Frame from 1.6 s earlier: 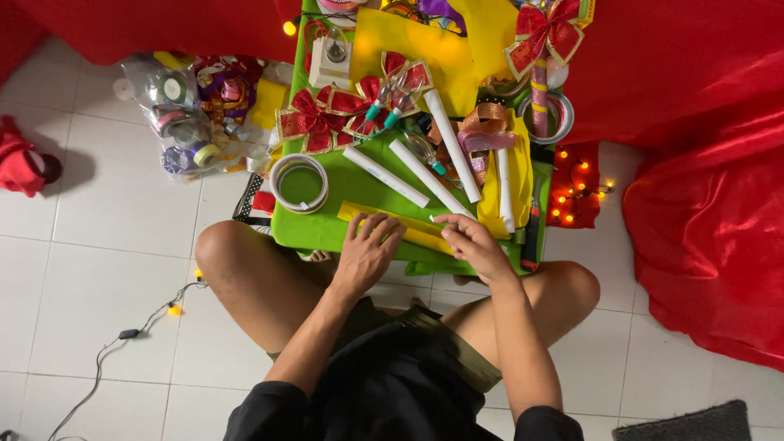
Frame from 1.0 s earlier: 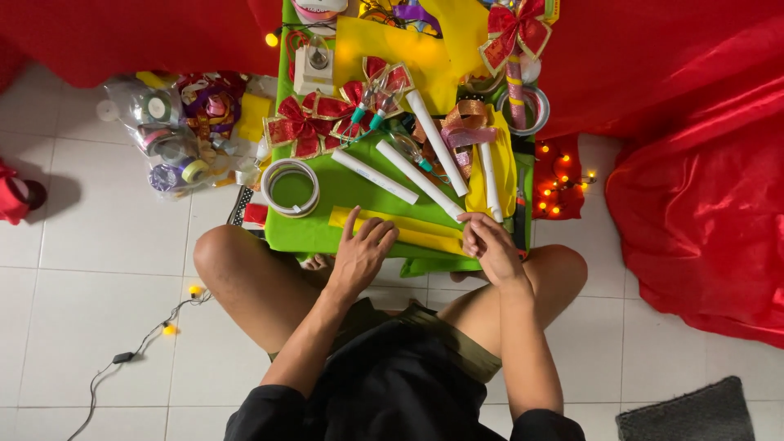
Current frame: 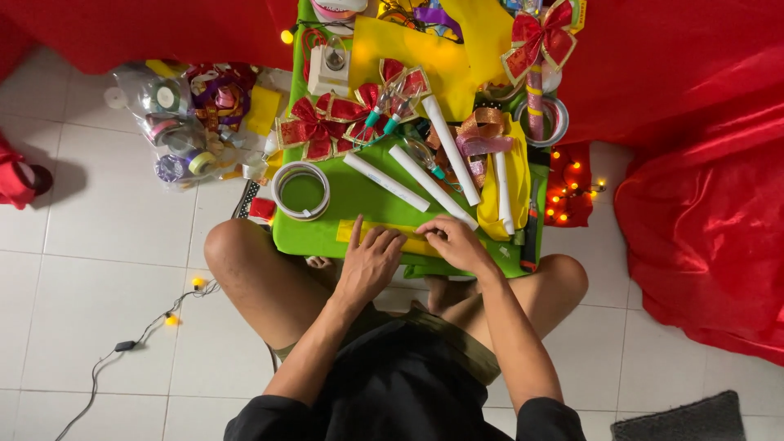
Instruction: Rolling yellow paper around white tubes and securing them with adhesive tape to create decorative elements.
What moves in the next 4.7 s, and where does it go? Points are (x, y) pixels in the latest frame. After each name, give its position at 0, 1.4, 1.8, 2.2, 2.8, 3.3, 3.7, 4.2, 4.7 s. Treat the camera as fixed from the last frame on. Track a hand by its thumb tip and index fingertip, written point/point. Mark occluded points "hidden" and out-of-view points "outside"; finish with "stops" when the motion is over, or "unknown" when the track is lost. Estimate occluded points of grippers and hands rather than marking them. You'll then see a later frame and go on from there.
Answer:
small piece of white tape: hidden hidden (448, 218) hidden hidden hidden (442, 222) (481, 259) (481, 258)
left hand: (397, 253)/(403, 240) (389, 252)/(403, 240) (390, 250)/(401, 240) (391, 253)/(405, 235) (392, 253)/(405, 232) (391, 254)/(405, 232) (345, 264)/(342, 229) (364, 273)/(343, 230) (365, 273)/(347, 232)
right hand: (428, 233)/(416, 230) (504, 211)/(465, 215) (487, 212)/(453, 218) (434, 215)/(420, 231) (428, 211)/(418, 230) (431, 210)/(420, 227) (472, 228)/(445, 227) (463, 289)/(483, 261) (467, 287)/(481, 260)

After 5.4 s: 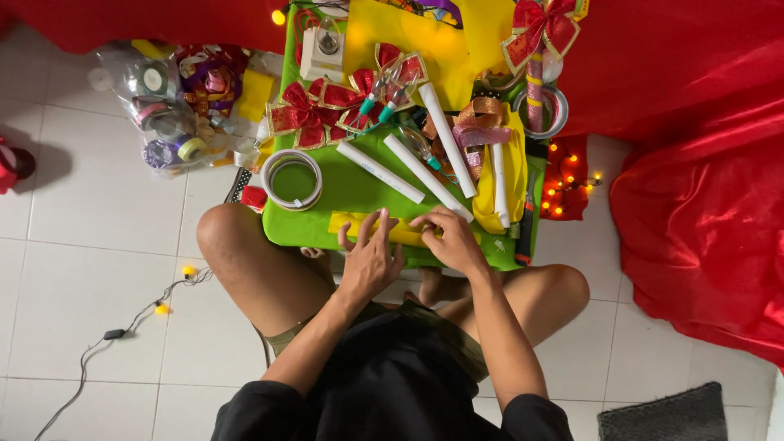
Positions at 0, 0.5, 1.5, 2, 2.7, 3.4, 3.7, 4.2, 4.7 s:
left hand: (395, 244)/(386, 211) (397, 247)/(392, 207) (399, 247)/(395, 208) (395, 245)/(405, 209) (394, 248)/(409, 208) (399, 247)/(423, 209) (400, 243)/(423, 204) (405, 247)/(405, 202) (403, 247)/(407, 203)
right hand: (428, 231)/(413, 224) (424, 227)/(413, 221) (424, 225)/(413, 221) (425, 222)/(414, 219) (429, 240)/(427, 226) (423, 245)/(429, 240) stops

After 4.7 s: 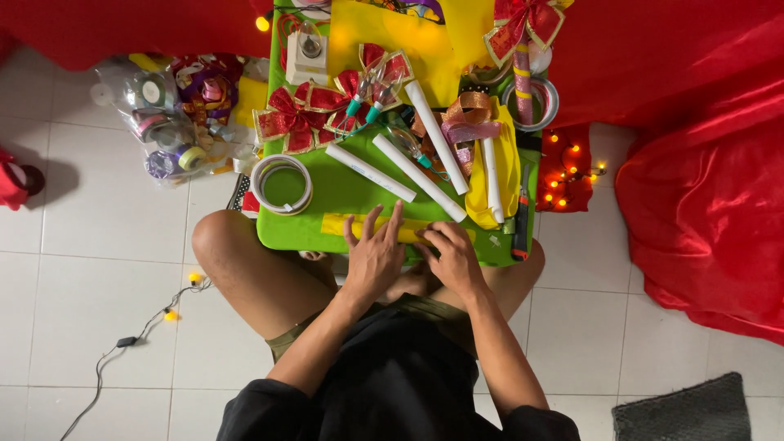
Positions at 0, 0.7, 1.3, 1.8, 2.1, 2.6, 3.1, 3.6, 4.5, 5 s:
yellow paper wrapped around a white tube: (398, 230) (393, 233) (386, 234) (385, 248) (382, 250) (389, 253) stops
small piece of white tape: hidden hidden (409, 224) (416, 243) (413, 249) (410, 265) stops
left hand: (397, 247)/(398, 204) (397, 262)/(394, 244) (391, 253)/(383, 226) (396, 260)/(391, 240) (391, 259)/(387, 241) (396, 266)/(386, 243) (400, 271)/(389, 250) stops
right hand: (416, 244)/(421, 237) (416, 250)/(418, 238) (405, 271)/(403, 269) (421, 262)/(429, 238) (418, 260)/(416, 257) (412, 268)/(410, 257) (412, 264)/(413, 262) (407, 268)/(405, 268) (407, 265)/(411, 284) (416, 273)/(409, 276)

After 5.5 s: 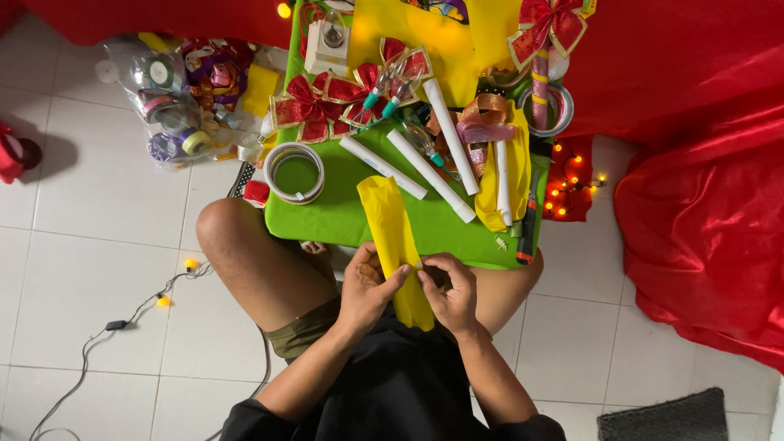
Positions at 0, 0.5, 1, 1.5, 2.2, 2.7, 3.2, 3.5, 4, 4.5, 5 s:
small piece of white tape: (419, 265) (415, 269) (415, 268) (412, 268) hidden hidden (436, 259) (510, 234) (513, 244) stops
right hand: (419, 271)/(423, 260) (415, 272)/(417, 262) (415, 274)/(414, 266) (412, 274)/(411, 267) (420, 268)/(415, 268) (423, 267)/(417, 269) (441, 257)/(435, 259) (515, 236)/(513, 237) (516, 246)/(521, 246) (521, 244)/(524, 236) (518, 245)/(521, 237)

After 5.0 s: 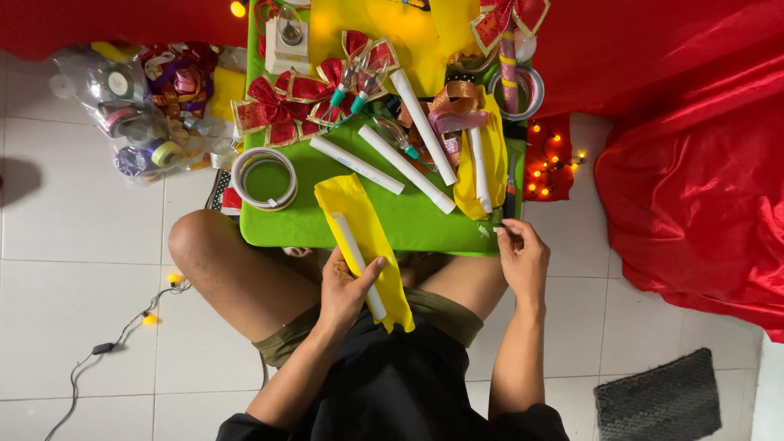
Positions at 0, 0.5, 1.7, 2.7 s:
right hand: (503, 232)/(504, 224) (506, 236)/(502, 226) (383, 282)/(385, 272) (393, 265)/(389, 256)

